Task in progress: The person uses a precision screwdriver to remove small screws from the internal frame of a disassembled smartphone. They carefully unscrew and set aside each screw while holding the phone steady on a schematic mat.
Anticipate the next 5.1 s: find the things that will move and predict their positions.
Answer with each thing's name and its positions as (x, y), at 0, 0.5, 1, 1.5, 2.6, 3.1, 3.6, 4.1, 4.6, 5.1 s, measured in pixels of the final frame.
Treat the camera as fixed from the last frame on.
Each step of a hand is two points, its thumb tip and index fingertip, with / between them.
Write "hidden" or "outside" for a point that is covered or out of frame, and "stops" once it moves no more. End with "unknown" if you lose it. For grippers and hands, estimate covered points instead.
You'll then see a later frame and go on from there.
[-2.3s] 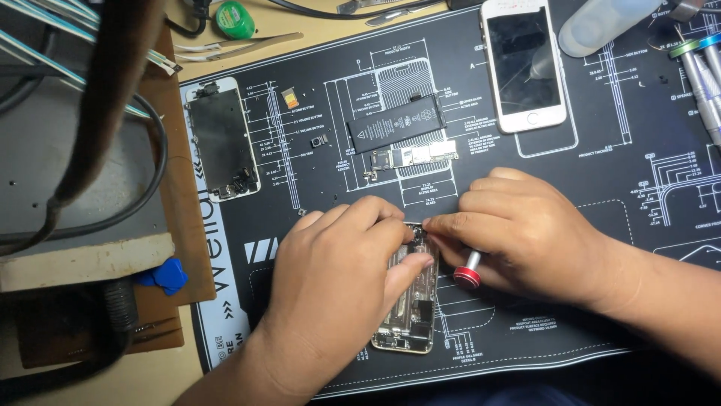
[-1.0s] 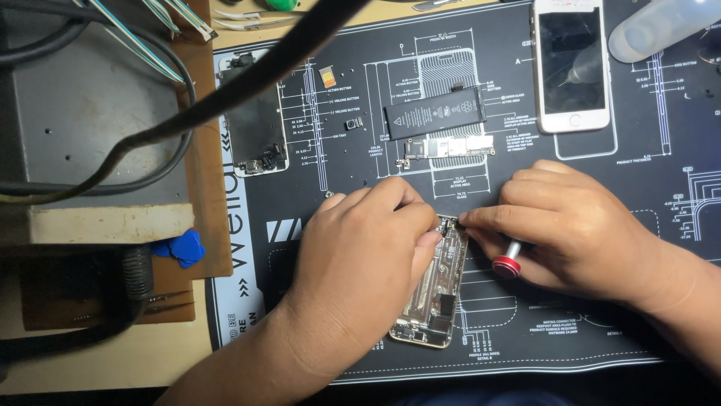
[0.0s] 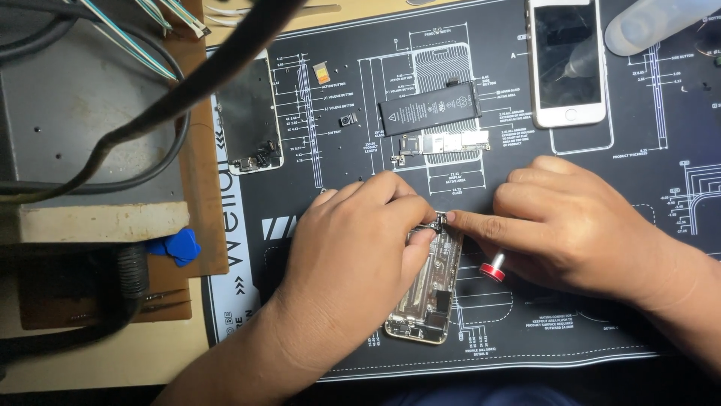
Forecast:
silver precision screwdriver with red cap: (506, 247) (507, 246) (506, 245) (514, 249) (545, 217) (541, 246) (531, 246) (531, 248) (538, 225) (540, 220)
left hand: (425, 236)/(422, 228) (442, 250)/(432, 217) (438, 248)/(432, 229) (442, 246)/(430, 224) (442, 249)/(437, 221) (441, 249)/(431, 225) (440, 250)/(433, 223) (434, 251)/(427, 233) (454, 249)/(424, 228) (427, 227)/(419, 233)
right hand: (477, 236)/(452, 214) (489, 234)/(452, 215) (486, 229)/(444, 216) (482, 243)/(458, 215) (549, 222)/(504, 216) (538, 257)/(494, 238) (528, 260)/(487, 237) (527, 263)/(486, 237) (536, 237)/(494, 220) (539, 227)/(497, 220)

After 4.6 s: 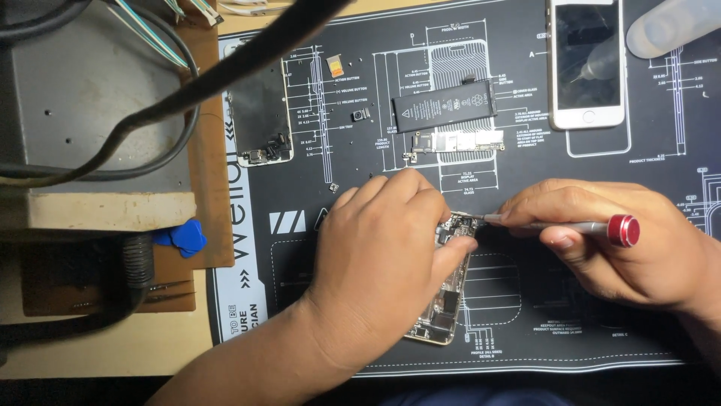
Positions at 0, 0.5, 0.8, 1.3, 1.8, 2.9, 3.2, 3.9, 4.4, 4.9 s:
left hand: (467, 247)/(437, 225) (442, 223)/(433, 229) (447, 221)/(438, 223) (449, 228)/(456, 221) (447, 225)/(445, 226) (473, 230)/(456, 223) (444, 229)/(452, 221) (452, 228)/(451, 222) (458, 228)/(448, 223) (431, 229)/(457, 219)
right hand: (556, 237)/(510, 219) (560, 227)/(514, 218) (560, 224)/(510, 217) (565, 222)/(513, 216) (566, 224)/(514, 216) (571, 231)/(512, 217) (569, 230)/(511, 217) (576, 237)/(515, 218) stops

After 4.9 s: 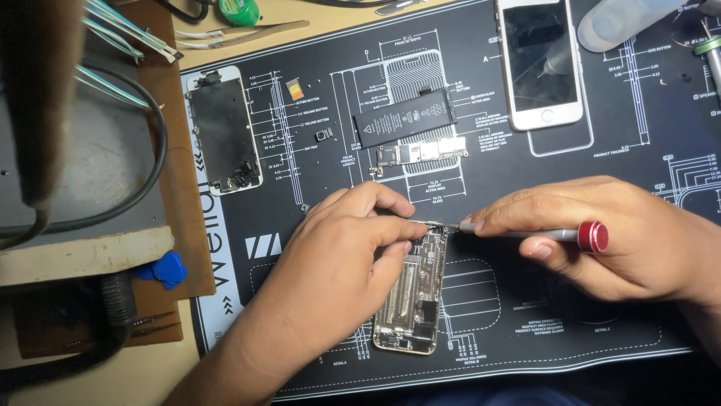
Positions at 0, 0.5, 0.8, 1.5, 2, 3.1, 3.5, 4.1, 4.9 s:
open metal smartphone housing: (410, 288) (410, 288) (410, 288) (411, 288) (411, 288) (430, 301) (470, 279) (479, 278) (488, 284)
silver precision screwdriver with red cap: (527, 231) (527, 231) (527, 231) (530, 226) (530, 229) (475, 274) (490, 268) (496, 258) (501, 249)
left hand: (401, 243)/(426, 230) (410, 258)/(413, 236) (403, 243)/(402, 247) (414, 242)/(411, 242) (417, 257)/(411, 237) (399, 231)/(405, 227) (398, 252)/(410, 240) (415, 246)/(406, 245) (424, 242)/(412, 253)
right hand: (532, 247)/(479, 228) (533, 246)/(478, 230) (533, 246)/(478, 229) (535, 237)/(480, 223) (536, 243)/(480, 224) (429, 376)/(474, 260) (464, 316)/(493, 263) (452, 308)/(480, 251) (452, 264)/(485, 245)

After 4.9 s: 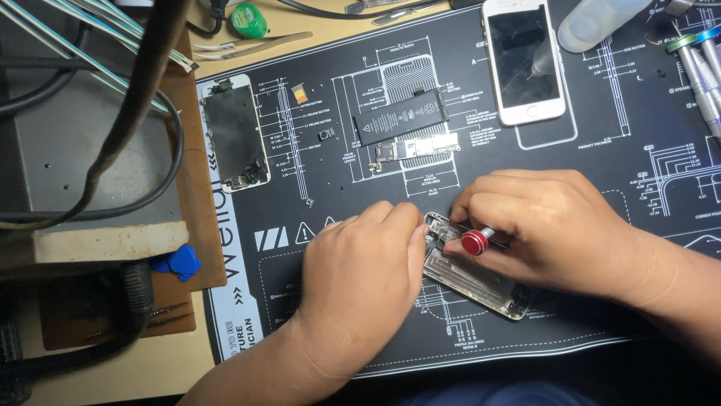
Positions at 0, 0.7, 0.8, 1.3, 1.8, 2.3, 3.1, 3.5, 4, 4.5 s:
open metal smartphone housing: (479, 266) (485, 272) (485, 271) (480, 273) (472, 281) stops
silver precision screwdriver with red cap: (489, 233) (525, 196) (546, 166) (533, 193) (515, 212) (499, 216) (496, 203) (497, 202) (490, 196) (496, 193)
left hand: (419, 230)/(408, 240) (418, 243)/(425, 242) (416, 245)/(431, 240) (416, 239)/(442, 224) (420, 224)/(449, 222) (428, 222)/(446, 217) (449, 245)/(434, 240) (451, 250)/(428, 242) (433, 224)/(438, 216) (437, 220)/(441, 219)
right hand: (445, 248)/(475, 230) (487, 196)/(549, 220) (502, 171)/(557, 203) (488, 199)/(556, 211) (466, 219)/(510, 218) (462, 216)/(507, 223) (461, 217)/(470, 216) (455, 219)/(494, 221) (449, 220)/(505, 217) (454, 216)/(519, 212)

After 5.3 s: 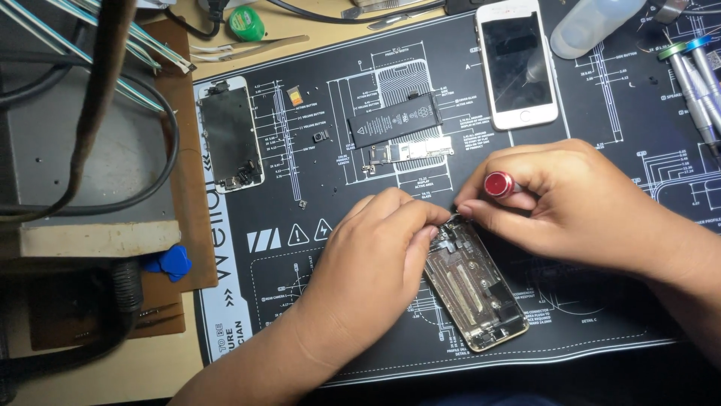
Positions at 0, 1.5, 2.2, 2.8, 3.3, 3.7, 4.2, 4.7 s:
open metal smartphone housing: (470, 283) (433, 263) (436, 275) (439, 281) (425, 296) (421, 292) stops
silver precision screwdriver with red cap: (508, 186) (529, 168) (522, 173) (524, 163) (592, 145) (526, 138) (491, 165) (491, 163)
left hand: (430, 232)/(444, 220) (440, 226)/(460, 215) (447, 229)/(452, 221) (442, 227)/(442, 222) (436, 236)/(434, 238) (431, 237)/(428, 235) stops
right hand: (462, 208)/(542, 205) (476, 219)/(548, 198) (474, 217)/(534, 203) (473, 210)/(541, 187) (618, 120)/(556, 145) (496, 175)/(556, 56) (469, 202)/(520, 112) (472, 202)/(519, 104)

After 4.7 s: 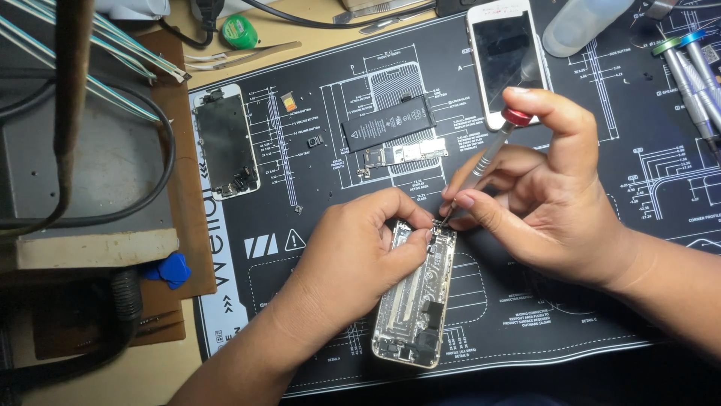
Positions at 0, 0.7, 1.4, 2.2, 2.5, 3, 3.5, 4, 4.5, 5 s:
silver precision screwdriver with red cap: (482, 166) (477, 180) (479, 183) (482, 174) (475, 180) (482, 192) (465, 241) (478, 226) (486, 212) (487, 206)
left hand: (426, 240)/(423, 239) (422, 240)/(422, 238) (419, 249)/(421, 245) (421, 247)/(425, 242) (420, 248)/(425, 242) (418, 247)/(425, 245) (422, 246)/(425, 244) (424, 239)/(428, 236) (422, 241)/(422, 239) (424, 236)/(432, 221)
right hand: (465, 204)/(508, 106) (459, 216)/(507, 131) (461, 225)/(507, 142) (462, 215)/(506, 122) (457, 223)/(494, 137) (461, 222)/(518, 152) (480, 257)/(439, 236) (474, 240)/(502, 229) (473, 223)/(537, 195) (464, 226)/(531, 185)

